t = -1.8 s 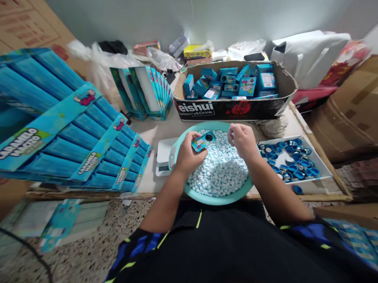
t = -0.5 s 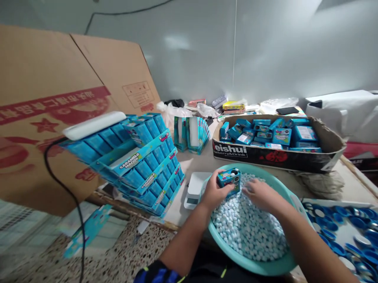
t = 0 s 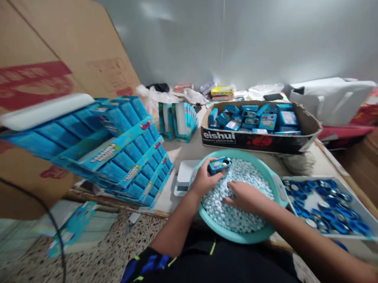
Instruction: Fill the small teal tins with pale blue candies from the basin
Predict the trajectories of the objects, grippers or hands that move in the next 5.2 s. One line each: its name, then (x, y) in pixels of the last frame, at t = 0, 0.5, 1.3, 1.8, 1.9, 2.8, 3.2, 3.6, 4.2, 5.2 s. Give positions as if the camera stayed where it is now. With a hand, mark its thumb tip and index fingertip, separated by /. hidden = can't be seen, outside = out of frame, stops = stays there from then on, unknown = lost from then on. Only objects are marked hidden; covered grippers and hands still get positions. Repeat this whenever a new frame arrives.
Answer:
small teal candy tin: (220, 166) (225, 166) (226, 167) (226, 170) (225, 169) (225, 168) (229, 171) (185, 155) (188, 164) (187, 164)
left hand: (224, 173)/(219, 161) (229, 175)/(225, 162) (231, 175)/(228, 162) (232, 177)/(230, 165) (231, 176)/(229, 164) (231, 175)/(228, 163) (233, 179)/(232, 166) (193, 157)/(183, 152) (165, 164)/(172, 161) (191, 170)/(182, 159)
right hand: (224, 199)/(227, 196) (245, 160)/(245, 167) (241, 154)/(238, 157) (236, 165)/(232, 168) (236, 164)/(232, 165) (236, 165)/(232, 170) (238, 169)/(236, 160) (231, 183)/(230, 176) (235, 186)/(233, 188) (234, 181)/(234, 183)

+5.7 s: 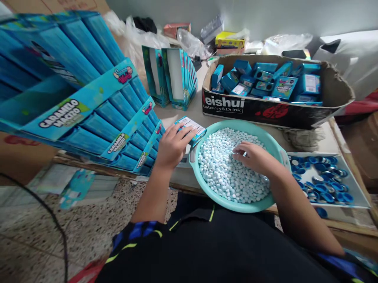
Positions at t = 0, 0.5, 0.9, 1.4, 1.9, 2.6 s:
small teal candy tin: (191, 130) (195, 130) (184, 134) (184, 135) (184, 135) (169, 131)
left hand: (185, 139)/(198, 131) (188, 139)/(192, 128) (186, 141)/(176, 127) (165, 139)/(160, 124) (164, 136)/(163, 126) (177, 127)/(174, 122)
right hand: (234, 154)/(233, 157) (234, 154)/(232, 157) (232, 157)/(233, 157) (234, 161)/(234, 158) (234, 161)/(236, 158) (230, 162)/(229, 161)

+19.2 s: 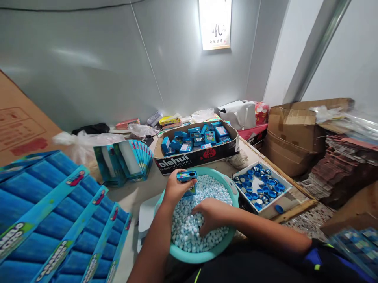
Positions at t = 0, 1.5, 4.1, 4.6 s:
small teal candy tin: (187, 182) (196, 186) hidden hidden
left hand: (196, 180)/(186, 173) (201, 189)/(197, 182) unknown
right hand: (201, 237)/(189, 217) (198, 163)/(198, 170) unknown

